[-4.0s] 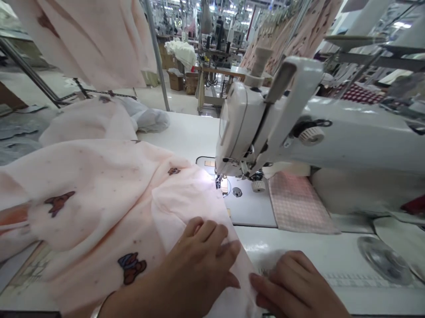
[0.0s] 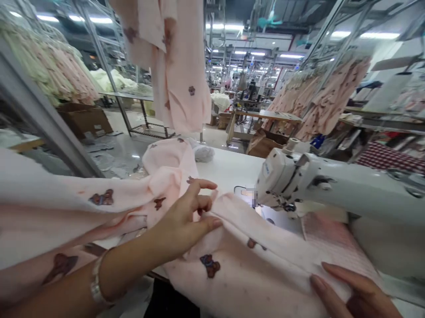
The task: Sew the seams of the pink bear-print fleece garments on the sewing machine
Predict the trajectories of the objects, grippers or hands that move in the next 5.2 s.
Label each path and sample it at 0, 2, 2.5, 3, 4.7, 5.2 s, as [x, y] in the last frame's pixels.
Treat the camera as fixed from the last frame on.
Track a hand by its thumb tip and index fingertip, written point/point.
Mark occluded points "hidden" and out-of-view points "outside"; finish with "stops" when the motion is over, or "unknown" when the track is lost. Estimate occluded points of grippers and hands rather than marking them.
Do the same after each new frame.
pink bear-print fleece garment: [193, 238] [185, 207] [188, 203] [189, 207] [176, 212] [177, 214]
left hand: [218, 220]/[220, 196] [262, 243]/[257, 220] [258, 239]/[252, 236] [257, 263]/[261, 243] [255, 298]/[241, 271] [248, 295]/[252, 300]

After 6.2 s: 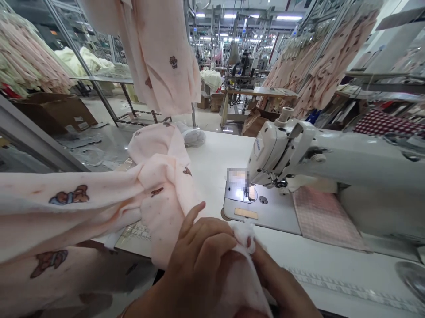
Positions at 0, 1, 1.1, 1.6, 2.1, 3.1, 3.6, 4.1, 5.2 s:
pink bear-print fleece garment: [163, 203] [174, 193] [172, 194] [174, 197] [179, 187] [185, 178] [180, 182] [181, 170] [178, 173]
left hand: [229, 244]/[239, 250] [231, 194]/[236, 198] [232, 192]/[237, 193] [244, 241]/[248, 219] [246, 215]/[250, 200] [245, 187]/[239, 192] [238, 189]/[242, 184] [240, 169]/[243, 171] [244, 216]/[242, 216]
right hand: [244, 311]/[235, 228] [260, 264]/[244, 243] [257, 245]/[242, 233] [256, 206]/[255, 208] [265, 194]/[264, 195] [253, 208]/[249, 207] [251, 206]/[252, 212] [269, 194]/[263, 197] [248, 221]/[246, 225]

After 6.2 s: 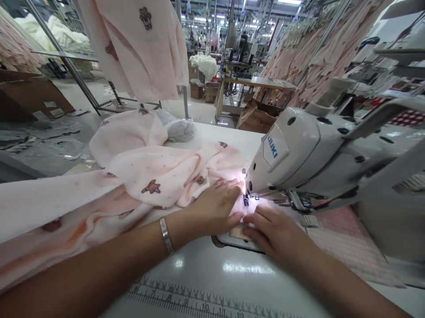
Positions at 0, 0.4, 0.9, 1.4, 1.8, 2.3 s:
pink bear-print fleece garment: [153, 179] [152, 181] [152, 181] [152, 181] [151, 182] [147, 226]
left hand: [240, 214]/[242, 198] [242, 220]/[244, 207] [243, 220]/[239, 228] [245, 208]/[241, 212] [242, 201]/[236, 206] [213, 275]/[208, 238]
right hand: [246, 229]/[245, 227] [250, 237]/[250, 240] [268, 213]/[262, 213] [265, 210]/[264, 215] [264, 207]/[263, 209] [267, 223]/[257, 219]

